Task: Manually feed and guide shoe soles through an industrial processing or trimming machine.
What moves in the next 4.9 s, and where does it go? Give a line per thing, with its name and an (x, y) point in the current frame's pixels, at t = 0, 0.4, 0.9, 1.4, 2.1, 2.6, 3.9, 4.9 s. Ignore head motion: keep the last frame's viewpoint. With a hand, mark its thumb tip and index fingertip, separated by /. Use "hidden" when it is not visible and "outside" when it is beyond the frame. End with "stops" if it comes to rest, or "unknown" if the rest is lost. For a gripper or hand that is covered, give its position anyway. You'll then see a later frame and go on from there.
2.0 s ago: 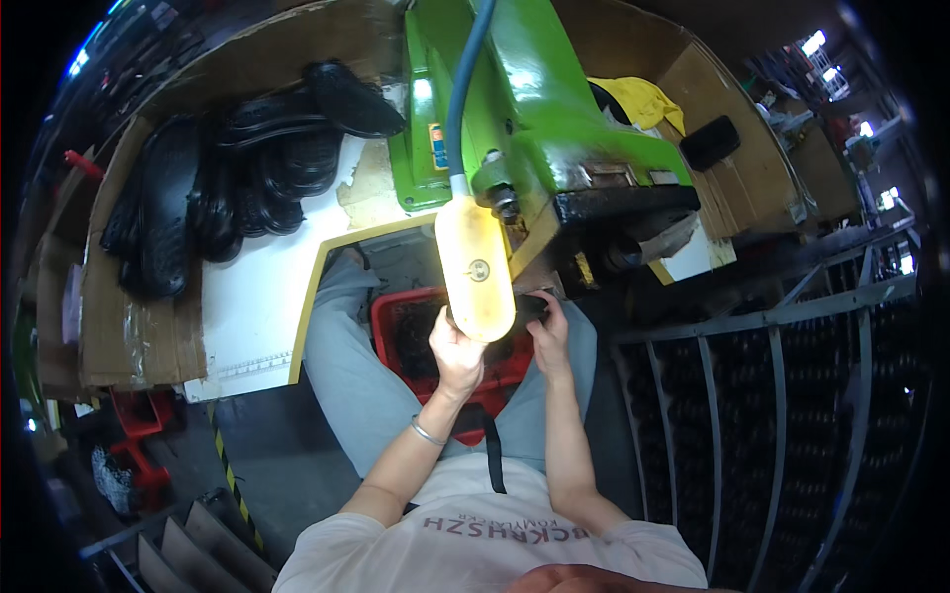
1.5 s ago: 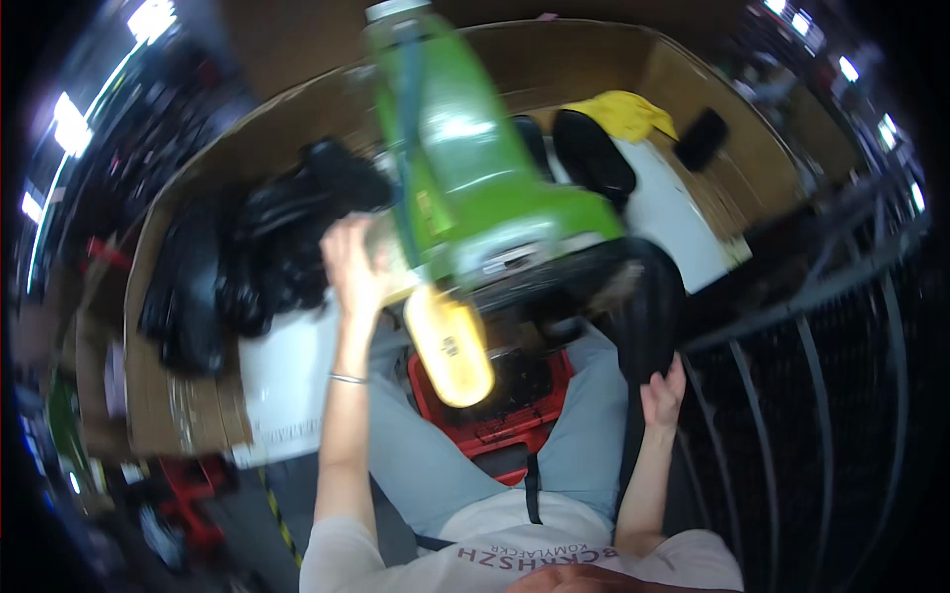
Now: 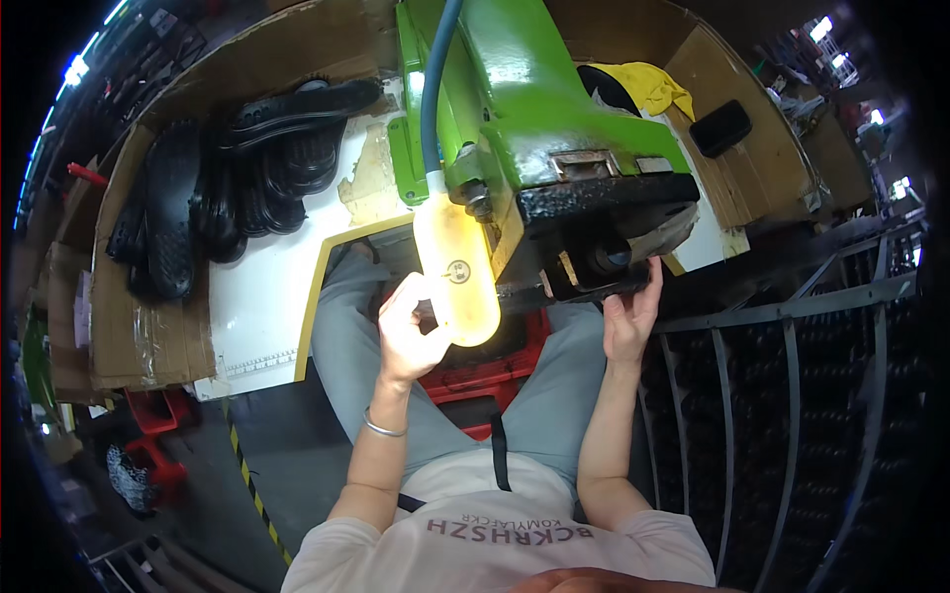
black shoe sole: (531, 296) (494, 308) (441, 325) (495, 299) (541, 293) (442, 310) (556, 292) (554, 287)
left hand: (461, 318)/(446, 298) (422, 334)/(396, 318) (386, 353)/(363, 344) (482, 311)/(470, 288) (482, 327)/(452, 293) (368, 343)/(358, 326) (483, 311)/(466, 290) (493, 301)/(475, 291)
right hand: (607, 296)/(646, 251) (564, 294)/(610, 249) (505, 317)/(549, 265) (498, 306)/(511, 274) (608, 285)/(638, 271) (505, 301)/(542, 269) (602, 288)/(642, 267) (628, 296)/(669, 269)

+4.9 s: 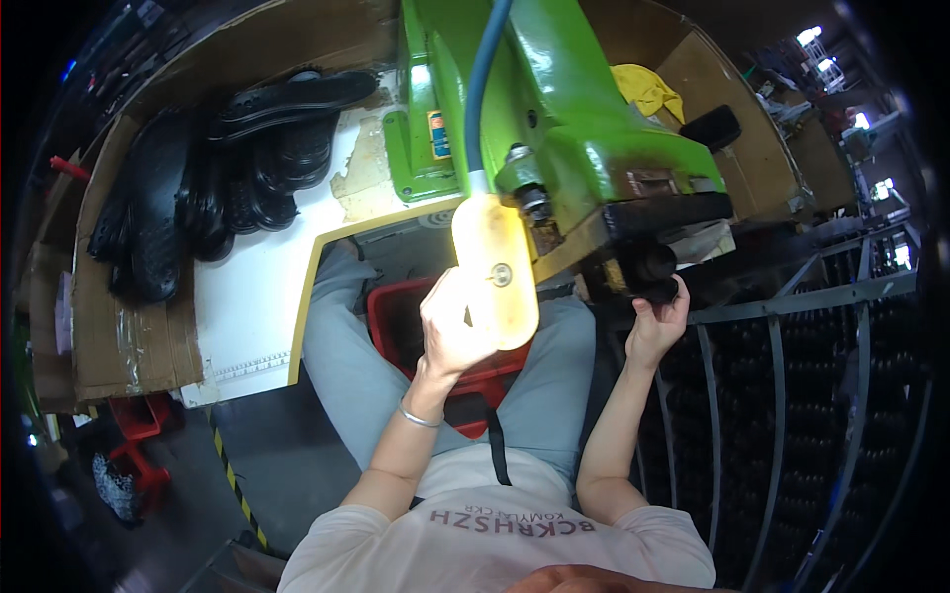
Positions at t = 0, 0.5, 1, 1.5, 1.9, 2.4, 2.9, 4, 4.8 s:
black shoe sole: (564, 288) (494, 314) (564, 325) (641, 130) (599, 104) (610, 113) (622, 95) stops
black shoe sole: (291, 101) (291, 101) (291, 101) (291, 101) (291, 101) (265, 103) (236, 318) (533, 323) (519, 303)
left hand: (503, 300)/(486, 291) (416, 334)/(396, 318) (436, 299)/(434, 303) (448, 317)/(440, 328) (342, 176)/(336, 162) (318, 111)/(321, 99) (213, 366)/(202, 349) (476, 347)/(443, 313) (463, 327)/(429, 318)
right hand: (631, 297)/(668, 271) (545, 320)/(590, 280) (606, 358)/(649, 329) (638, 163)/(642, 144) (620, 152)/(626, 132) (595, 108)/(602, 102) (580, 89)/(578, 93) (588, 332)/(615, 295) (557, 300)/(589, 260)

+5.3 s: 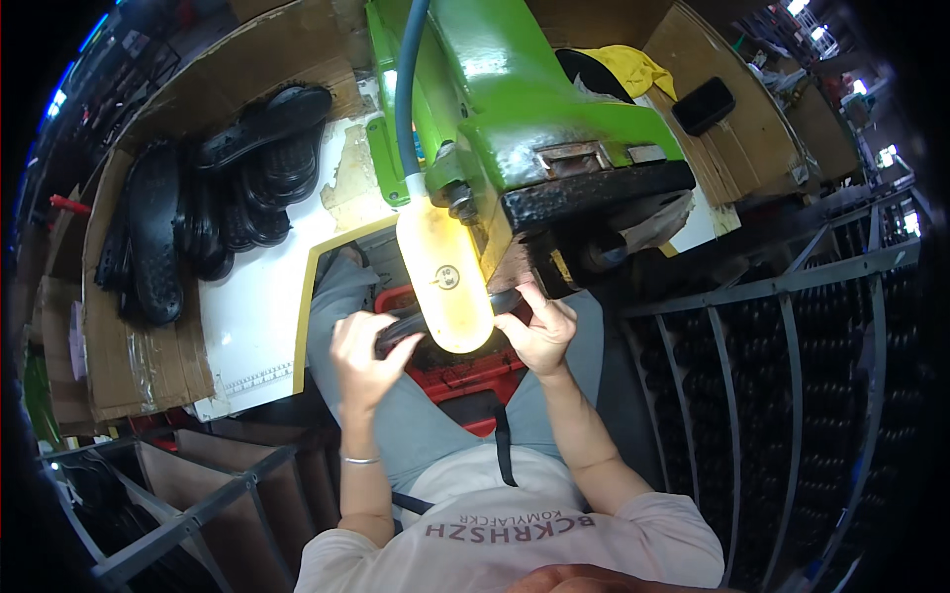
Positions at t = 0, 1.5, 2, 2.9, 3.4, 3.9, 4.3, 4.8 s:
black shoe sole: (445, 316) (533, 289) (425, 317) (416, 317) (494, 295) (522, 292) (499, 299) (538, 340)
left hand: (417, 337)/(391, 328) (467, 321)/(433, 295) (370, 353)/(338, 340) (367, 347)/(342, 335) (474, 304)/(465, 285) (489, 310)/(462, 295) (409, 325)/(383, 312) (368, 311)/(361, 292)
right hand: (486, 315)/(512, 273) (602, 273)/(648, 243) (510, 297)/(552, 256) (505, 294)/(533, 262) (496, 296)/(513, 270) (573, 284)/(585, 269) (562, 293)/(594, 255) (598, 353)/(625, 320)

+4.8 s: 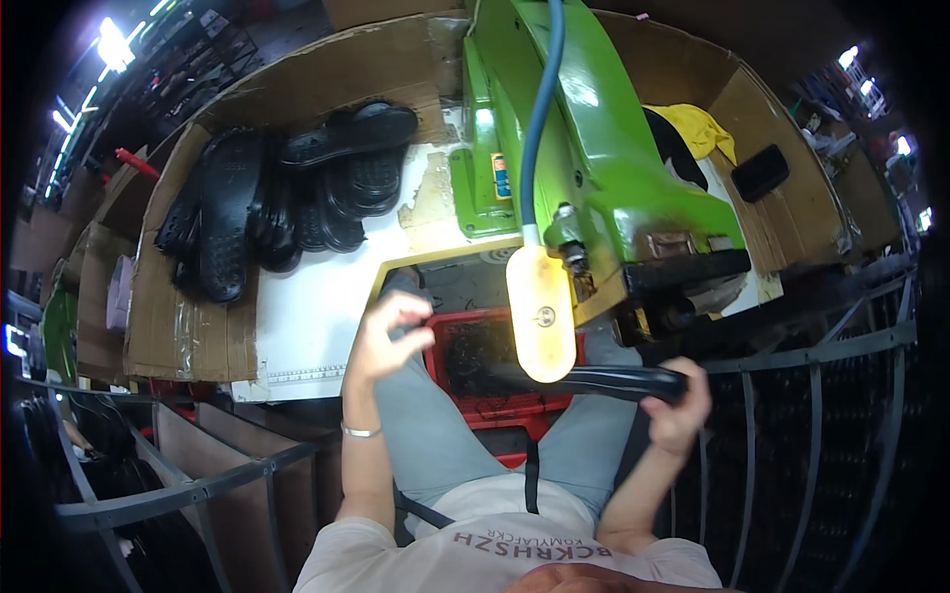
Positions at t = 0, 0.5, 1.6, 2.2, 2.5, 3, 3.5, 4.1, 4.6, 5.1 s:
black shoe sole: (591, 381) (681, 202) (616, 126) stops
black shoe sole: (349, 135) (349, 135) (555, 339) (500, 340) (543, 334) (577, 330) (565, 337) (511, 346) (541, 340) (572, 338)
left hand: (429, 333)/(425, 314) (296, 188)/(295, 162) (502, 366)/(480, 331) (450, 362)/(439, 344) (527, 350)/(519, 327) (564, 347)/(545, 331) (494, 351)/(472, 333) (470, 362)/(460, 350) (553, 353)/(527, 332) (507, 360)/(482, 333)
right hand: (641, 399)/(668, 371) (667, 266)/(697, 259) (616, 330)/(652, 289) (540, 340)/(587, 325) (547, 336)/(575, 311) (613, 335)/(632, 317) (622, 335)/(669, 302) (542, 346)/(580, 311) (559, 335)/(561, 317) (630, 331)/(660, 316)

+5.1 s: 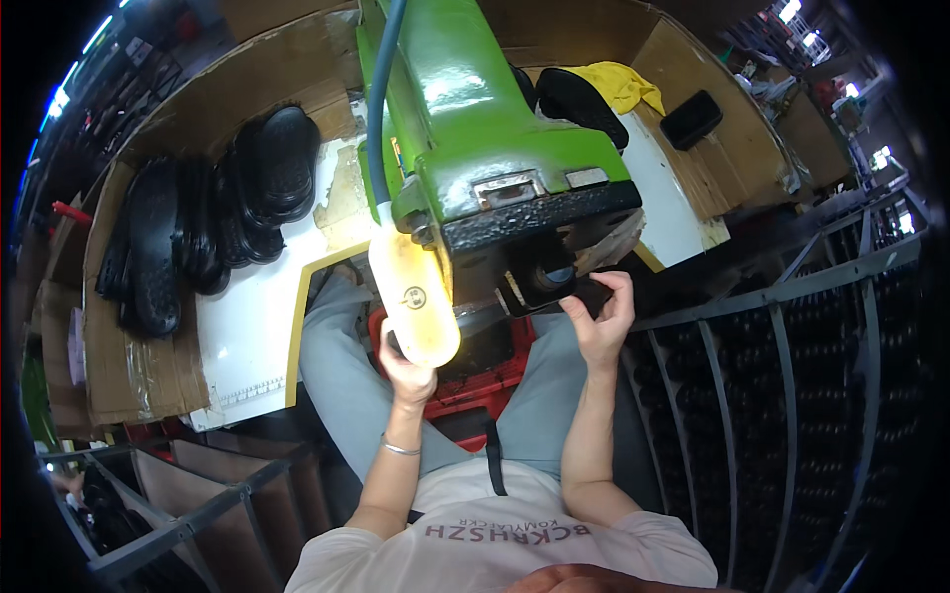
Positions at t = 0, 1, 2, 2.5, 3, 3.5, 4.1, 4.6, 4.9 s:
black shoe sole: (502, 313) (629, 111) (585, 96) stops
black shoe sole: (288, 156) (288, 156) (482, 333) (481, 318) (414, 339) (470, 315) (492, 317) (451, 334) (418, 341)
left hand: (440, 344)/(412, 320) (289, 209)/(284, 187) (404, 366)/(400, 346) (428, 372)/(391, 330) (372, 384)/(350, 361) (466, 325)/(450, 310) (481, 326)/(440, 305) (383, 360)/(352, 349) (361, 369)/(339, 359)
right hand: (563, 298)/(595, 279) (651, 132)/(645, 113) (551, 310)/(576, 257) (537, 302)/(598, 249) (461, 328)/(514, 277) (476, 314)/(495, 281) (558, 300)/(581, 275) (529, 316)/(563, 272) (476, 335)/(502, 289)

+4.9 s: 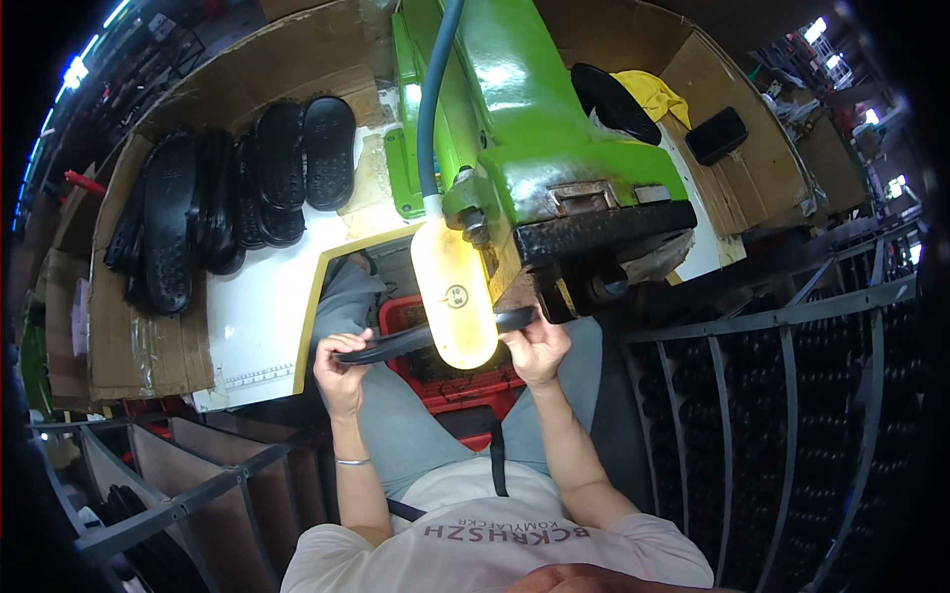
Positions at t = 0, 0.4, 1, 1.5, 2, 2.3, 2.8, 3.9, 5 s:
black shoe sole: (433, 338) (498, 319) (545, 312) (422, 341) (653, 335) (582, 108) (561, 112) hidden hidden
black shoe sole: (330, 151) (330, 151) (330, 151) (330, 151) (330, 151) (330, 151) (330, 151) (430, 337) (514, 309)
left hand: (373, 362)/(351, 350) (487, 330)/(461, 299) (483, 335)/(456, 304) (374, 382)/(351, 350) (319, 287)/(303, 270) (335, 250)/(319, 234) (345, 336)/(324, 325) (377, 368)/(363, 345) (504, 324)/(481, 318)
right hand: (493, 336)/(522, 291) (492, 325)/(510, 293) (591, 307)/(629, 285) (478, 341)/(511, 294) (660, 392)/(696, 379) (593, 160)/(610, 152) (545, 222)/(563, 198) (524, 312)/(566, 274) (545, 314)/(561, 296)

